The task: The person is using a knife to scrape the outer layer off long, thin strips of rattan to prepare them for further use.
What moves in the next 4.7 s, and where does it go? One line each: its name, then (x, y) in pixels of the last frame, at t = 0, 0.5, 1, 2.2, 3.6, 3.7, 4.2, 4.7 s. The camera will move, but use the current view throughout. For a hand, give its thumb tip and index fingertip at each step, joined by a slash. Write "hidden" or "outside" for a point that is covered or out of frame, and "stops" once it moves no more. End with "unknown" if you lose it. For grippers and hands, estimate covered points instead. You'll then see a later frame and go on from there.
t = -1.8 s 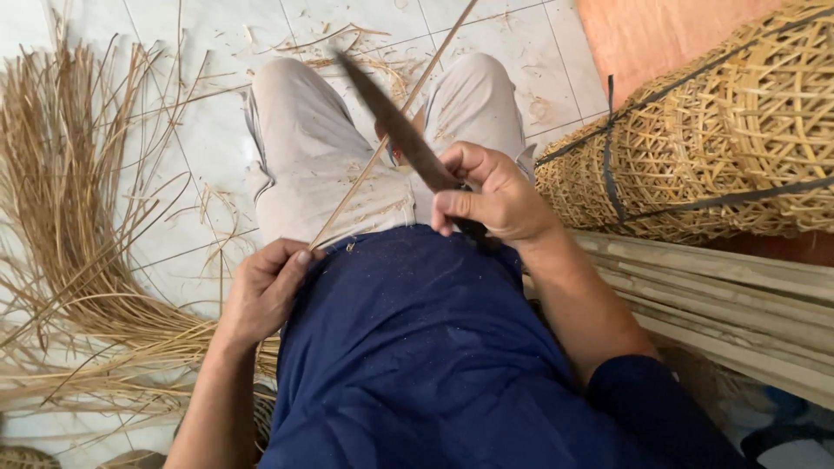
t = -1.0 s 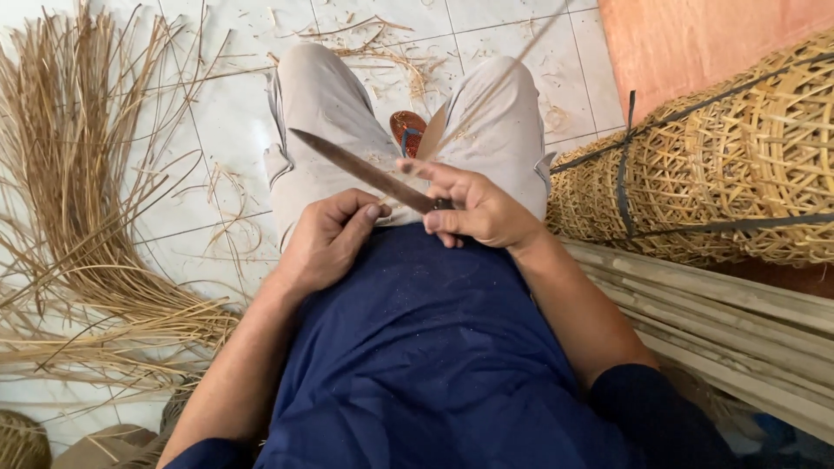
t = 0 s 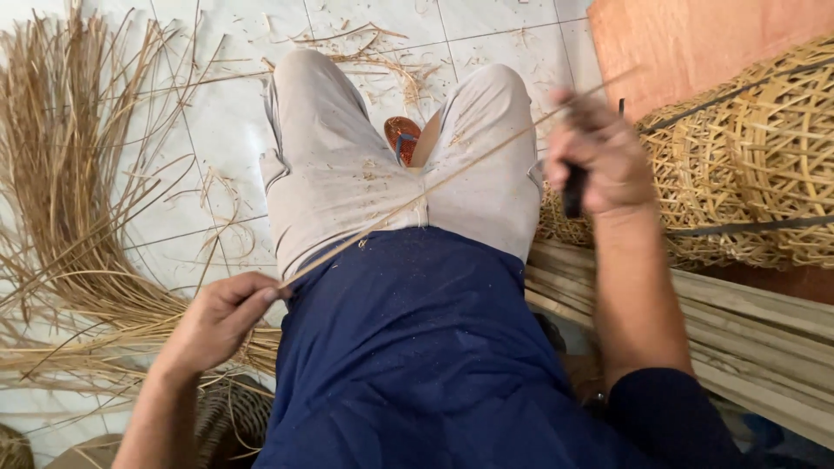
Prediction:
knife with black handle: (580, 130) (405, 199) (516, 158) (423, 185) (493, 177) (398, 212) (611, 76) (491, 149)
long thin rattan strip: (443, 181) (433, 197) (447, 180) (504, 128) (447, 144) (506, 141) (357, 181) (461, 143)
left hand: (271, 295)/(286, 298) (357, 235)/(372, 238) (316, 275)/(331, 277) (380, 220)/(389, 231) (332, 248)/(344, 249) (375, 241)/(386, 240) (281, 271)/(298, 277) (354, 228)/(365, 235)
right hand: (565, 138)/(562, 89) (437, 234)/(405, 180) (502, 176)/(487, 125) (451, 221)/(426, 190) (487, 200)/(482, 212) (434, 239)/(397, 195) (607, 108)/(577, 60) (491, 158)/(467, 117)

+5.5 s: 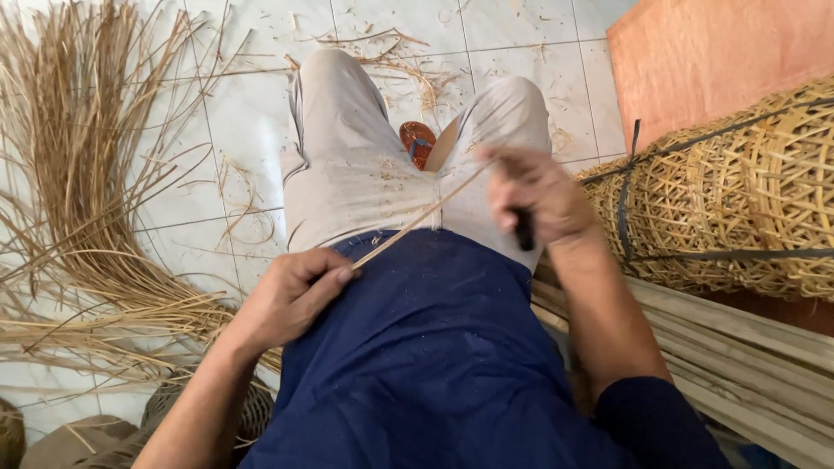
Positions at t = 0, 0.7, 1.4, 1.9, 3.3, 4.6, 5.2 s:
knife with black handle: (513, 176) (456, 188) (443, 197) (400, 211) (521, 187) (621, 81) (508, 139)
long thin rattan strip: (440, 202) (456, 193) (491, 160) (492, 153) (429, 122) (384, 222) (479, 157)
left hand: (346, 274)/(356, 284) (368, 258)/(381, 266) (408, 230)/(415, 238) (405, 227)/(409, 237) (329, 237)/(339, 242) (314, 282)/(322, 285) (350, 268)/(361, 275)
right hand: (501, 196)/(485, 147) (475, 216)/(453, 171) (465, 224)/(442, 188) (433, 242)/(404, 201) (513, 197)/(483, 166) (633, 91)/(616, 31) (513, 169)/(494, 124)

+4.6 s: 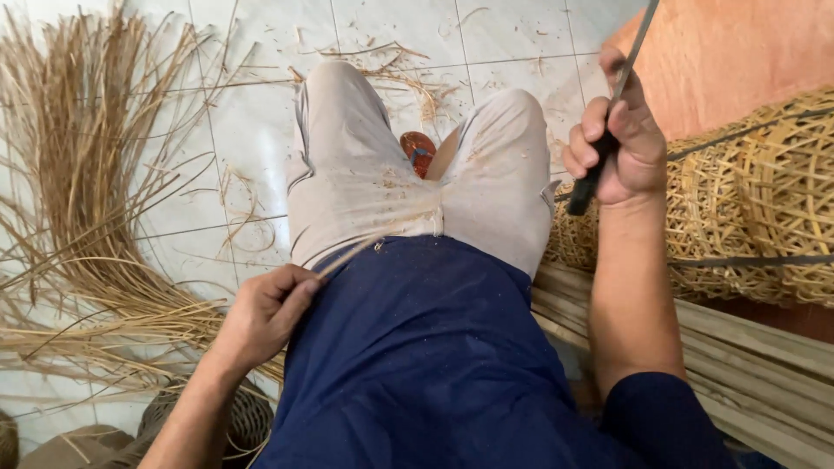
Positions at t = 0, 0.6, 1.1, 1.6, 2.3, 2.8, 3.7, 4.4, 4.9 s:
knife with black handle: (616, 98) (507, 151) (410, 215) (414, 202) (410, 211) (656, 72) (470, 166) (540, 158) (400, 206)
long thin rattan strip: (384, 231) (479, 168) (450, 190) (501, 154) (442, 198) (252, 318) (278, 143) (411, 219) (493, 178)
left hand: (314, 288)/(322, 292) (351, 276)/(362, 282) (395, 242)/(400, 245) (397, 243)/(404, 246) (375, 259)/(385, 263) (217, 299)/(231, 297) (448, 239)/(449, 223) (340, 235)/(346, 240) (417, 229)/(415, 249)
right hand: (628, 108)/(611, 51) (512, 180)/(493, 137) (443, 244)/(414, 203) (449, 235)/(420, 193) (443, 240)/(415, 204) (674, 66)/(644, 22) (460, 224)/(464, 197) (532, 211)/(536, 181) (440, 246)/(417, 197)

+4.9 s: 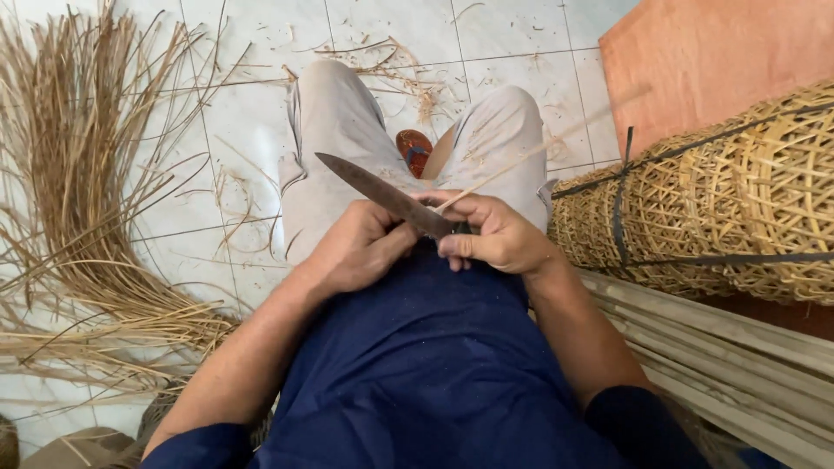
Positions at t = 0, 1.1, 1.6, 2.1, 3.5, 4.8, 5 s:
knife with black handle: (401, 205) (405, 220) (400, 218) (399, 218) (391, 218) (402, 210) (411, 210)
long thin rattan strip: (495, 176) (499, 194) (482, 178) (488, 196) (483, 184) (486, 180) (492, 189)
left hand: (419, 228)/(417, 249) (439, 252)/(442, 252) (439, 244)/(445, 249) (433, 241)/(436, 246) (418, 242)/(410, 255) (422, 227)/(411, 265) (421, 229)/(410, 264)
right hand: (442, 245)/(419, 195) (443, 255)/(416, 194) (436, 252)/(416, 188) (435, 251)/(418, 200) (424, 251)/(425, 236) (431, 238)/(450, 209) (441, 239)/(457, 211)

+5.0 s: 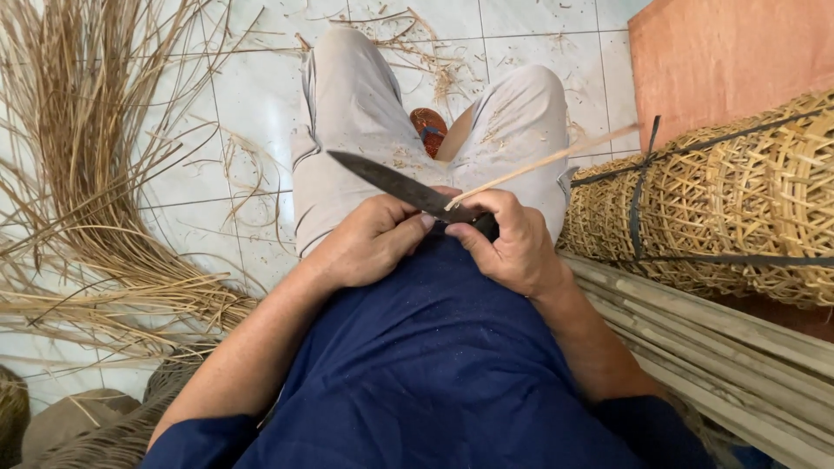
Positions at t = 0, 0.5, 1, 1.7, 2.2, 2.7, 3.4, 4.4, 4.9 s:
knife with black handle: (420, 195) (462, 179) (510, 176) (503, 184) (502, 198) (512, 191) (534, 185) (554, 177) (578, 171)
long thin rattan strip: (506, 177) (485, 171) (474, 182) (478, 192) (482, 198) (468, 208) (475, 213) (484, 206) (487, 195)
left hand: (430, 216)/(417, 252) (453, 201)/(454, 223) (430, 201)/(458, 196) (467, 210)/(510, 156) (469, 204)/(501, 139) (465, 189)/(494, 149) (444, 179)/(463, 190) (421, 220)/(452, 199) (422, 210)/(451, 194)
right hand: (449, 227)/(467, 198) (481, 211)/(484, 183) (521, 186)/(513, 171) (527, 229)/(493, 192) (526, 244)/(504, 203) (528, 238)/(510, 193) (547, 234)/(523, 193) (561, 225)/(536, 190) (583, 211)/(559, 177)

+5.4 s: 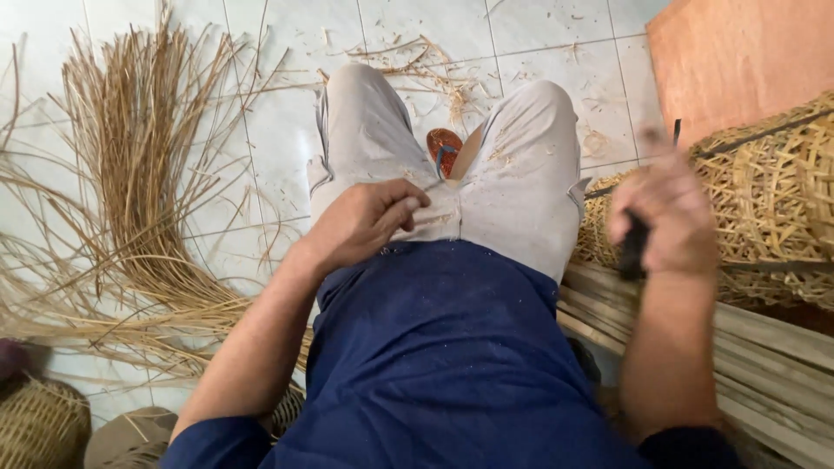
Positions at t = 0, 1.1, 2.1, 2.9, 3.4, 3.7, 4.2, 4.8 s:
knife with black handle: (648, 195) (615, 143) (506, 196) (446, 189) (432, 200) (667, 127) (474, 201) (676, 163)
long thin rattan strip: (433, 186) (475, 194) (424, 219) (436, 215) (541, 130) (538, 153) (445, 222) (327, 187)
left hand: (412, 204)/(425, 207) (369, 252)/(379, 260) (363, 240)/(375, 254) (415, 235)/(423, 239) (413, 227)/(423, 236) (352, 261)/(365, 271) (399, 250)/(402, 262) (300, 221)/(311, 209)
right hand: (638, 186)/(638, 127) (612, 130)/(615, 74) (518, 226)/(493, 171) (477, 226)/(451, 174) (464, 237)/(440, 192) (669, 117)/(665, 60) (493, 229)/(464, 191) (667, 191)/(649, 136)

